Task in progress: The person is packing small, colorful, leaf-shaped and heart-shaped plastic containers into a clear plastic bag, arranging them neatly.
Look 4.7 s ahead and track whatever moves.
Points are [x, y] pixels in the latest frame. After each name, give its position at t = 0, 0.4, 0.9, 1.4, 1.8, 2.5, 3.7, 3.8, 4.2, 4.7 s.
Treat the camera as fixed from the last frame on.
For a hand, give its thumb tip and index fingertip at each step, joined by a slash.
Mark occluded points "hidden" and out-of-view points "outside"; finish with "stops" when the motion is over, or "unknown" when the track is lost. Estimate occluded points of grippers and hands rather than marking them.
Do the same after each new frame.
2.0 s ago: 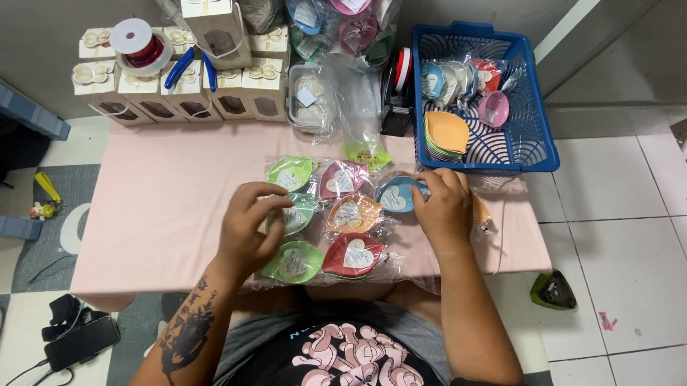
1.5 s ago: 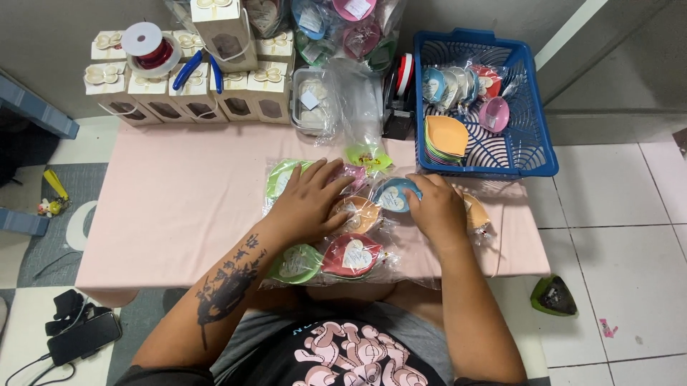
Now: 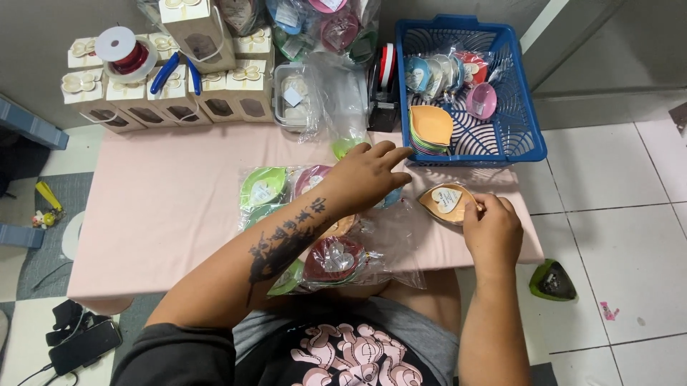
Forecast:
wrapped orange leaf dish: [447, 203] [429, 190] [384, 194] [380, 192] [380, 188] [382, 194] [371, 193] [370, 193] [367, 192] [371, 184]
left hand: [377, 181]/[404, 179] [380, 178]/[398, 176] [384, 177]/[392, 165] [360, 192]/[367, 161] [364, 189]/[370, 162] [390, 165]/[391, 165] [393, 163]/[393, 163] [393, 162]/[393, 163] [392, 162]/[393, 162] [361, 186]/[369, 154]
right hand: [469, 206]/[476, 201] [449, 190]/[457, 181] [399, 187]/[400, 177] [408, 187]/[419, 172] [411, 197]/[408, 176] [408, 211]/[414, 197] [378, 204]/[396, 176] [382, 200]/[395, 178] [390, 195]/[397, 171] [393, 196]/[403, 178]

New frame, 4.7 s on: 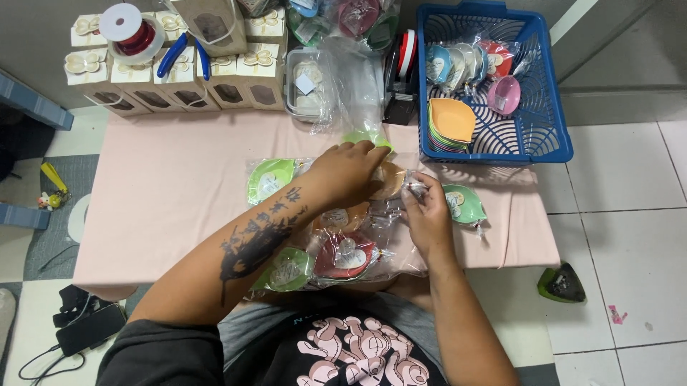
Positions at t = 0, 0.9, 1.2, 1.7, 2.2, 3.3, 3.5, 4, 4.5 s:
wrapped mint green leaf dish: [462, 204] [462, 204] [462, 204] [463, 199] [453, 187] [399, 196] [394, 195] [394, 183] [387, 177]
left hand: [376, 184]/[386, 150] [372, 186]/[379, 155] [378, 175]/[389, 151] [399, 166]/[420, 169] [413, 163]/[416, 168] [411, 174]/[415, 136] [388, 190]/[394, 150] [397, 196]/[394, 147] [387, 195]/[391, 146]
right hand: [407, 195]/[418, 176] [430, 201]/[434, 184] [474, 213]/[498, 199] [494, 204]/[497, 202] [486, 188]/[488, 181] [431, 181]/[424, 173] [446, 207]/[437, 183] [408, 202]/[412, 176] [404, 188]/[416, 164]

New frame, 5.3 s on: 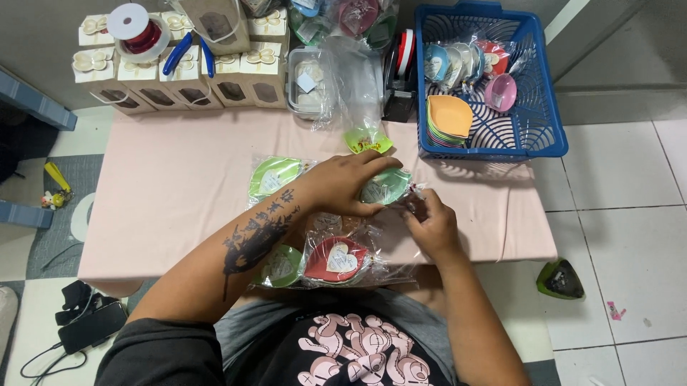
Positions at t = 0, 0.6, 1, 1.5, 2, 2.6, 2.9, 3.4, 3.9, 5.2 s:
left hand: [379, 207]/[398, 160] [382, 204]/[396, 162] [382, 205]/[396, 156] [386, 209]/[401, 160] [394, 200]/[403, 158] [349, 218]/[342, 175] [348, 202]/[349, 169] [381, 213]/[389, 160] [367, 205]/[390, 152] [351, 194]/[369, 164]
right hand: [402, 215]/[410, 199] [412, 198]/[417, 183] [411, 192]/[410, 183] [408, 187]/[405, 175] [411, 190]/[407, 176] [402, 191]/[403, 178] [405, 191]/[406, 177] [416, 188]/[409, 173] [393, 204]/[402, 174] [400, 200]/[395, 191]

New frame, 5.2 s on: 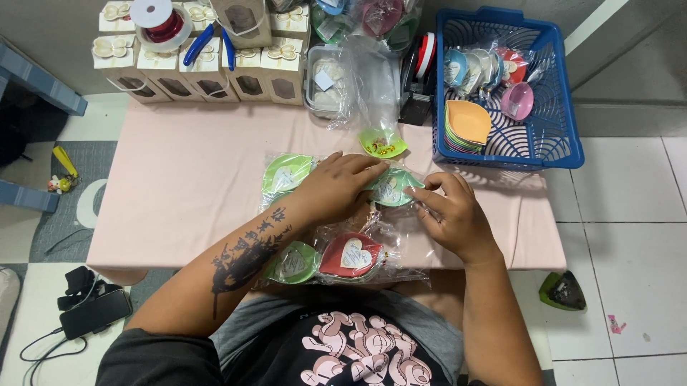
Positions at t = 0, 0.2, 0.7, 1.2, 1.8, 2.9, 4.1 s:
wrapped blue leaf dish: [455, 68] [455, 68] [455, 68] [455, 68] [455, 68] [489, 26] [416, 229]
left hand: [366, 192]/[387, 163] [370, 202]/[395, 162] [398, 194]/[404, 154] [404, 199]/[405, 155] [405, 195]/[405, 152] [406, 191]/[401, 149] [391, 218]/[396, 179]
right hand: [416, 202]/[412, 192] [417, 200]/[409, 194] [430, 200]/[437, 185] [427, 188]/[422, 177] [517, 94]/[513, 84] [505, 31]/[511, 18] [438, 222]/[432, 212]

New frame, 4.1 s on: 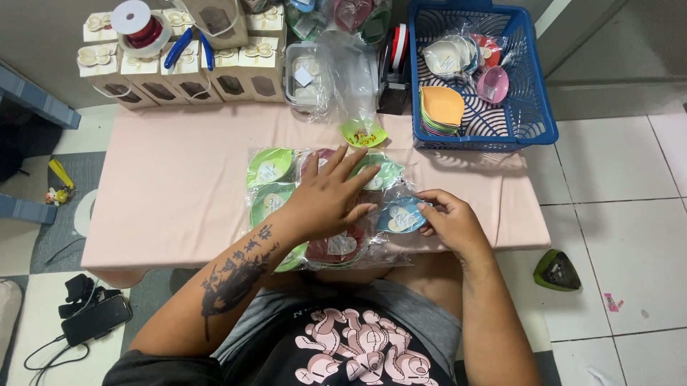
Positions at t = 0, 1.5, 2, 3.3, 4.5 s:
wrapped blue leaf dish: [403, 216] [389, 222] [389, 222] hidden hidden
wrapped white leaf dish: [442, 58] [442, 58] [442, 58] [392, 228] [393, 224]
left hand: [374, 204]/[377, 165] [365, 208]/[377, 173] [367, 209]/[376, 171] [365, 214]/[377, 181] [374, 232]/[389, 200]
right hand: [424, 207]/[418, 198] [489, 86]/[485, 78] [461, 64]/[470, 61] [411, 223]/[409, 214] [397, 219]/[407, 202]

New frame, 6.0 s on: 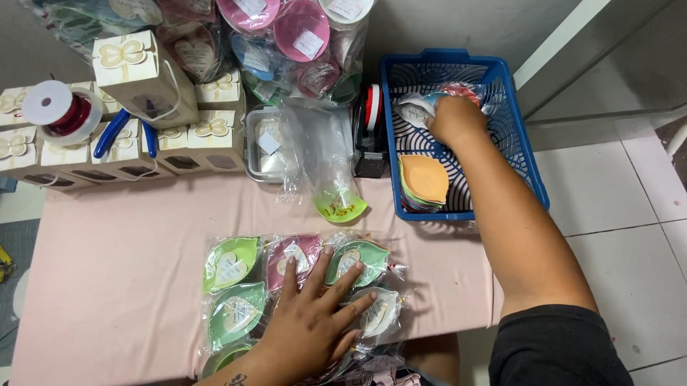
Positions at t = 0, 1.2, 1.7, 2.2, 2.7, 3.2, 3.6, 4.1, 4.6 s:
wrapped white leaf dish: [416, 110] [415, 310] [381, 317] [375, 310] [376, 311] [376, 311] [376, 311] [376, 311] hidden
wrapped blue leaf dish: [439, 141] [439, 141] [439, 141] [439, 141] [439, 141] [430, 112] [451, 120] [452, 310] [402, 344]
right hand: [432, 122]/[441, 115] [438, 319]/[428, 304] [400, 319]/[397, 299] [396, 301]/[390, 293] [461, 252]/[450, 254] [437, 140]/[432, 124] [470, 122]/[482, 126] [461, 298]/[481, 312] [412, 328]/[432, 344]

